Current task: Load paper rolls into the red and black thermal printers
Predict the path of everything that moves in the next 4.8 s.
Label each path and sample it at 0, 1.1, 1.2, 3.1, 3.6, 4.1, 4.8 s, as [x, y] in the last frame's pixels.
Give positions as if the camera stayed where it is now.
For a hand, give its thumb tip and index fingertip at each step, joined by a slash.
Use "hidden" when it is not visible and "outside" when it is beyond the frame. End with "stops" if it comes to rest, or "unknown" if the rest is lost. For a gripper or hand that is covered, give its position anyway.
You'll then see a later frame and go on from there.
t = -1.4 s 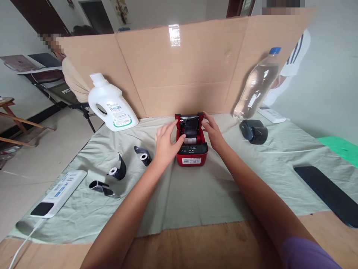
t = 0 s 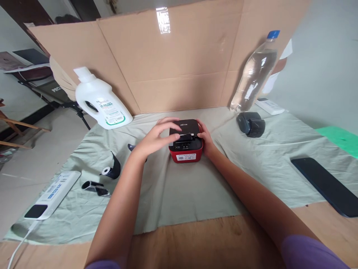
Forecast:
red thermal printer with black lid: [186, 143] [186, 142] [185, 143] [115, 127] [119, 128] stops
left hand: [176, 136]/[180, 131] [170, 138]/[175, 123] [170, 138]/[176, 123] [98, 124]/[100, 123] [104, 129]/[107, 125] [107, 129]/[102, 120] [214, 164]/[220, 155]
right hand: [197, 133]/[196, 120] [199, 131]/[194, 121] [199, 132]/[194, 121] [114, 132]/[117, 114] [117, 135]/[118, 118] [120, 133]/[124, 118] [252, 125]/[266, 118]

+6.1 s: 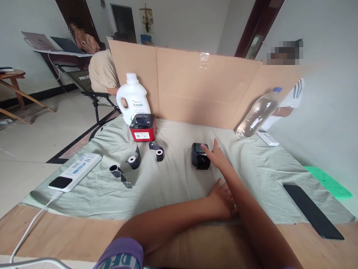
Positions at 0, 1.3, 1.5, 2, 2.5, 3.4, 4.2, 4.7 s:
small black thermal printer: [200, 156] [205, 156] [205, 156] [206, 156] [207, 155] [202, 155] [199, 151] [197, 153]
black paper roll with white core: hidden hidden hidden hidden [201, 151] [201, 149] [150, 144] [148, 149]
left hand: [241, 211]/[244, 194] [191, 152]/[191, 152] [191, 152]/[191, 153] [192, 151]/[195, 148] [195, 145]/[194, 142] [197, 158]/[194, 151] [197, 160]/[195, 154] [197, 161]/[192, 151]
right hand: [202, 147]/[214, 140] [213, 149]/[209, 144] [212, 148]/[209, 143] [211, 151]/[208, 143] [211, 152]/[208, 143] [201, 150]/[199, 150] [149, 144]/[148, 142] [148, 138]/[152, 142]

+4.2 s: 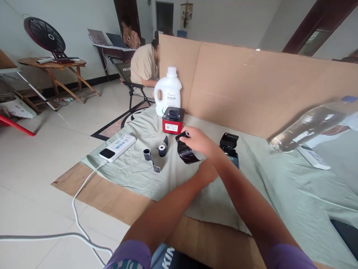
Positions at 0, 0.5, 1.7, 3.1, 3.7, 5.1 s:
small black thermal printer: [230, 155] [229, 156] [231, 156] [230, 160] stops
black paper roll with white core: [185, 149] [185, 149] [196, 140] [229, 148] [226, 148] [233, 166]
black paper roll with white core: [183, 137] [177, 141] stops
left hand: [224, 163]/[221, 157] [224, 164]/[219, 153] [220, 161]/[222, 164] [224, 159]/[216, 149] [223, 160]/[217, 149] [228, 174]/[233, 178]
right hand: [182, 136]/[181, 135] [179, 131]/[181, 136] [201, 144]/[200, 136] [232, 151]/[231, 135] [228, 151]/[231, 135] [235, 151]/[233, 149]

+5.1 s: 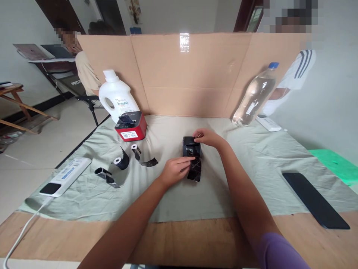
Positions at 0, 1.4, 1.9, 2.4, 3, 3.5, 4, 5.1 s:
red thermal printer with black lid: [131, 127] [131, 127] [131, 127] [131, 127] [131, 127] [131, 127] [174, 126] [190, 147]
small black thermal printer: [192, 152] [212, 137] [252, 135] stops
left hand: [188, 165]/[193, 167] [214, 139]/[207, 135] [259, 135]/[252, 130] unknown

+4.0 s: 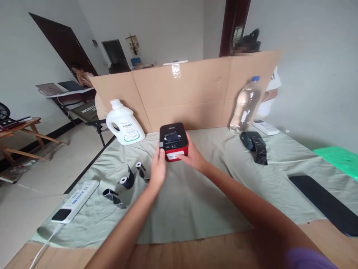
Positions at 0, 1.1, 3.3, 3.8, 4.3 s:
red thermal printer with black lid: [174, 142] [191, 160] [193, 152] [193, 152] [193, 159]
black paper roll with white core: [140, 167] [140, 167] [140, 167] [140, 168] [176, 149]
left hand: [162, 149]/[162, 143] [180, 166]/[180, 160] unknown
right hand: [174, 156]/[182, 132] [195, 172]/[203, 150] unknown

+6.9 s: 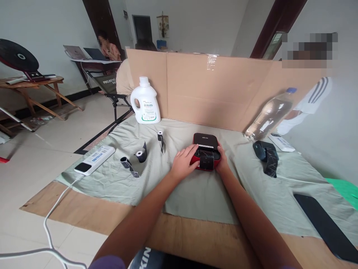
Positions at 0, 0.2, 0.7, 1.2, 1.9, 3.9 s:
red thermal printer with black lid: [205, 152] [205, 153] [205, 152] [204, 153] [203, 152] [152, 125]
black paper roll with white core: [161, 137] [161, 137] [161, 137] [161, 137] [159, 133] [154, 142]
left hand: [197, 161]/[199, 145] [197, 160]/[199, 145] [197, 161]/[197, 145] [197, 161]/[193, 141] [164, 134]/[159, 130] [143, 118]/[145, 120]
right hand: [218, 146]/[213, 138] [217, 147]/[213, 138] [218, 147]/[215, 140] [217, 148]/[217, 139] [217, 148]/[216, 139] [154, 131]/[158, 121]

